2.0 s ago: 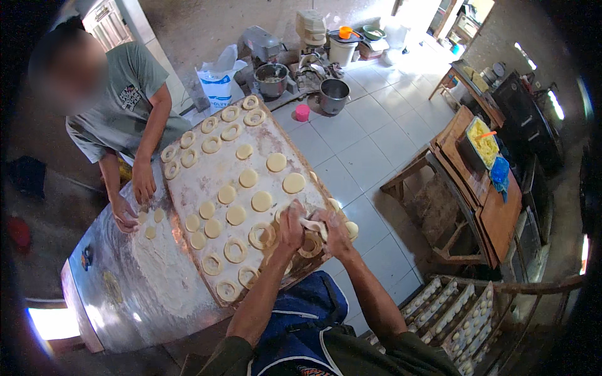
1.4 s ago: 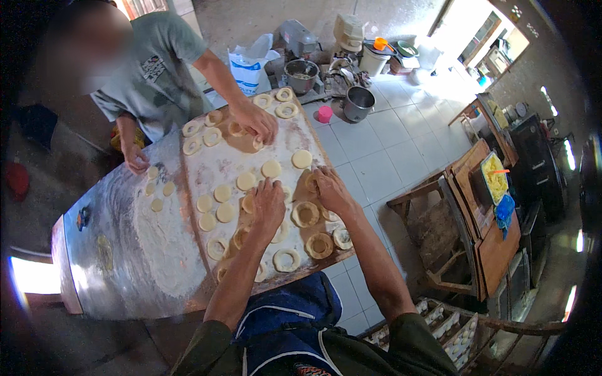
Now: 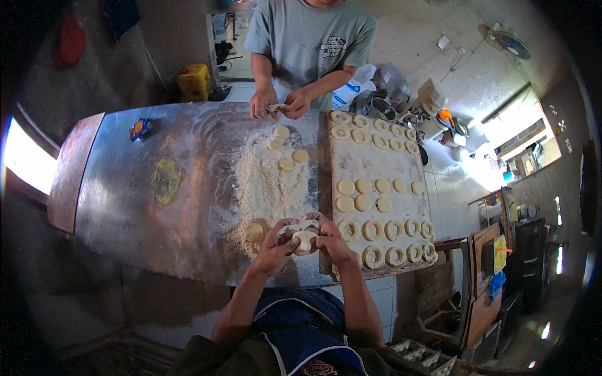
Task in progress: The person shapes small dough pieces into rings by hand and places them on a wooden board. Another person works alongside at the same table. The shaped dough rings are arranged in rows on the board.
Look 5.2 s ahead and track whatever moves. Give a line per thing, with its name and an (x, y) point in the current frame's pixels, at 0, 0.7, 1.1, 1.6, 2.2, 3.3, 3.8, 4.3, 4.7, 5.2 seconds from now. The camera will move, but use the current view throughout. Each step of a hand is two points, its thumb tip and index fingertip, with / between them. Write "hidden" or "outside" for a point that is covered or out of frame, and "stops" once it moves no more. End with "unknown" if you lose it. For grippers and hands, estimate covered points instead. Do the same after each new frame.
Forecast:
pale dough piece: (304, 242) (365, 232) (408, 225) (425, 209) stops
pale dough piece: (384, 204) (384, 204) (384, 204) (384, 204) (385, 205) (294, 225) (312, 232) (363, 223) (403, 216) (412, 205)
pale dough piece: (363, 202) (363, 202) (363, 202) (363, 202) (362, 202) (265, 217) stops
left hand: (297, 237)/(296, 223) (346, 220)/(351, 222) (398, 209)/(396, 219) (412, 194)/(409, 199) (371, 203)/(368, 193) (290, 230)/(286, 221) (308, 239)/(304, 221) (346, 203)/(352, 214) (385, 198)/(392, 208) (399, 192)/(392, 191)
right hand: (313, 242)/(305, 220) (375, 218)/(362, 233) (418, 215)/(408, 229) (426, 215)/(426, 211) (388, 213)/(390, 201) (297, 227)/(305, 218) (320, 218)/(310, 218) (374, 210)/(360, 228) (413, 213)/(403, 224) (412, 213)/(422, 203)

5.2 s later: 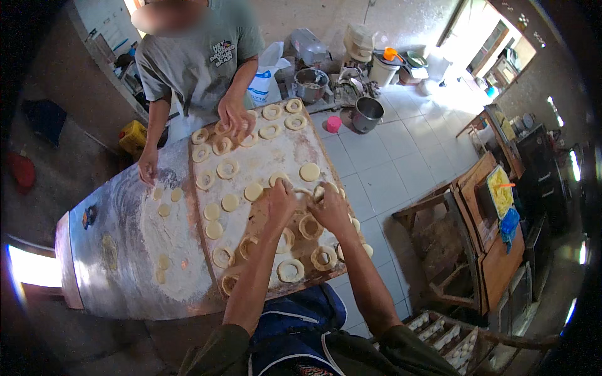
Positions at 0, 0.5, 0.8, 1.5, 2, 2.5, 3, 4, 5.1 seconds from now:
pale dough piece: (160, 276) (160, 276) (160, 276) (160, 276) (160, 276) (160, 276) (160, 276) (148, 286) (174, 275)
pale dough piece: (164, 262) (164, 262) (168, 263) (170, 276) (207, 256) (248, 238) (267, 226) (270, 213) (270, 213)
left hand: (286, 186)/(281, 186) (247, 226)/(238, 218) (168, 266)/(160, 258) (170, 272)/(168, 264) (196, 250)/(203, 244) (229, 224)/(242, 227) (263, 218)/(261, 214) (167, 273)/(157, 270) (169, 274)/(169, 266)
right hand: (307, 207)/(318, 189) (304, 241)/(305, 223) (245, 268)/(239, 254) (173, 279)/(168, 255) (209, 244)/(212, 256) (250, 221)/(262, 237) (271, 214)/(274, 226) (260, 258)/(256, 242) (189, 257)/(191, 264)

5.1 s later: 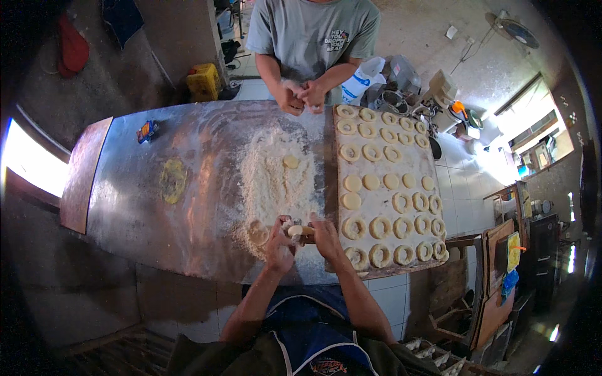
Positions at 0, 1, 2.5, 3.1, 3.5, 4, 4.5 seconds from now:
pale dough piece: (296, 231) (391, 220) (378, 203) stops
pale dough piece: (372, 181) (372, 181) (284, 218) (305, 225) (335, 222) (375, 222) (385, 222)
pale dough piece: (352, 200) (352, 200) (259, 235) (267, 231) stops
left hand: (291, 228)/(290, 220) (380, 211)/(379, 212) (268, 230)/(260, 224) (299, 222)/(301, 215) (320, 226)/(319, 216) (358, 205)/(364, 216) (376, 210)/(373, 209)
right hand: (316, 217)/(306, 225) (405, 209)/(391, 223) (289, 217)/(292, 209) (305, 229)/(310, 207) (348, 206)/(334, 219) (384, 207)/(374, 224) (391, 214)/(384, 228)

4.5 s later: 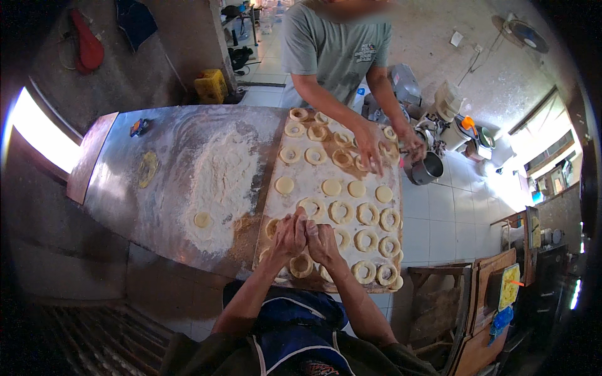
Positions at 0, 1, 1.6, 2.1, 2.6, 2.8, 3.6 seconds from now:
pale dough piece: (307, 228) (279, 204) stops
pale dough piece: (202, 219) (202, 219) (211, 219) (223, 230) (264, 226) (275, 222) (282, 180)
left hand: (298, 214)/(301, 213) (254, 210)/(247, 201) (206, 220)/(207, 216) (216, 234)/(216, 221) (255, 208)/(263, 219) (262, 202)/(274, 210) (273, 169)/(270, 164)
right hand: (309, 219)/(309, 236) (275, 243)/(278, 225) (213, 222)/(219, 206) (240, 216)/(234, 218) (273, 209)/(271, 232) (282, 207)/(280, 228) (336, 189)/(346, 180)

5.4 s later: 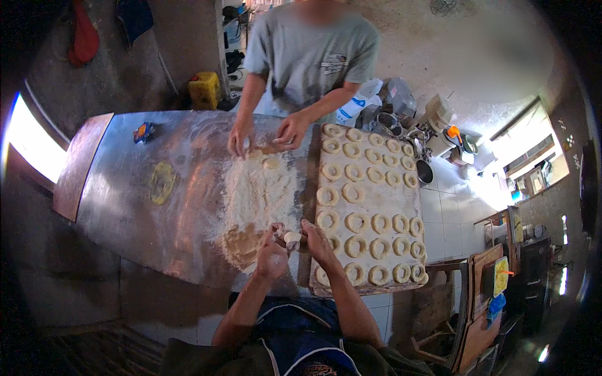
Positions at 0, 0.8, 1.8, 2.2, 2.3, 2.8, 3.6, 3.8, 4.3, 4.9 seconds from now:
pale dough piece: (292, 239) (365, 227) (376, 197) stops
pale dough piece: (271, 164) (271, 164) (271, 164) (257, 163) (277, 173) (273, 222) (331, 229) (353, 225) (409, 218) (421, 202)
left hand: (288, 245)/(284, 231) (351, 210)/(354, 220) (321, 181)/(313, 170) (272, 170)/(264, 156) (279, 177)/(271, 163) (271, 223)/(274, 217) (317, 209)/(323, 221) (348, 208)/(353, 219) (403, 207)/(399, 207) (394, 202)/(390, 192)
right hand: (308, 228)/(302, 233) (369, 214)/(356, 228) (389, 225)/(400, 211) (344, 242)/(346, 226) (321, 230)/(326, 213) (276, 229)/(280, 205) (339, 220)/(333, 234) (366, 217)/(357, 236) (415, 214)/(410, 216) (418, 230)/(422, 224)

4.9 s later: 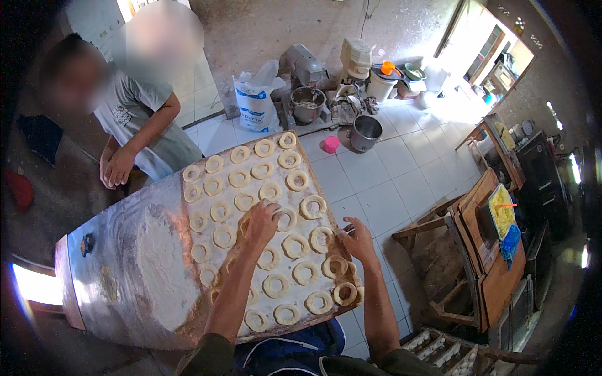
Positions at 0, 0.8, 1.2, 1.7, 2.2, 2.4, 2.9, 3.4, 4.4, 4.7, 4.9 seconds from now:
wooden board of dough rings: (262, 228) (263, 233) (268, 238) (275, 270) outside outside hidden hidden hidden hidden hidden
pale dough piece: (335, 267) (335, 267) (339, 266) (347, 352) outside hidden hidden hidden hidden hidden hidden
pale dough piece: (322, 239) (322, 239) (326, 235) (354, 311) outside hidden hidden hidden hidden hidden hidden
pale dough piece: (239, 266) (239, 266) (236, 258) (260, 273) outside hidden hidden hidden hidden hidden hidden
pale dough piece: (295, 246) (295, 246) (296, 241) (312, 309) outside hidden hidden hidden hidden hidden hidden
pale dough piece: (266, 258) (266, 258) (268, 249) (267, 306) outside hidden hidden hidden hidden hidden hidden
pale dough piece: (209, 277) (209, 277) (204, 268) (170, 299) outside outside hidden hidden hidden hidden hidden
pale dough piece: (200, 252) (200, 252) (197, 244) (168, 260) outside hidden hidden hidden hidden hidden hidden
pale dough piece: (253, 227) (253, 227) (252, 220) (320, 312) outside hidden hidden hidden hidden hidden hidden
pale dough piece: (312, 207) (312, 207) (314, 206) (368, 269) outside hidden hidden hidden hidden hidden hidden
left hand: (286, 217)/(279, 205) (213, 312)/(206, 307) (195, 298)/(196, 291) (178, 297)/(174, 272) (246, 357)/(295, 341) outside unknown
right hand: (339, 232)/(346, 219) (346, 244)/(347, 239) (347, 247)/(339, 233) (369, 344)/(368, 315) outside unknown

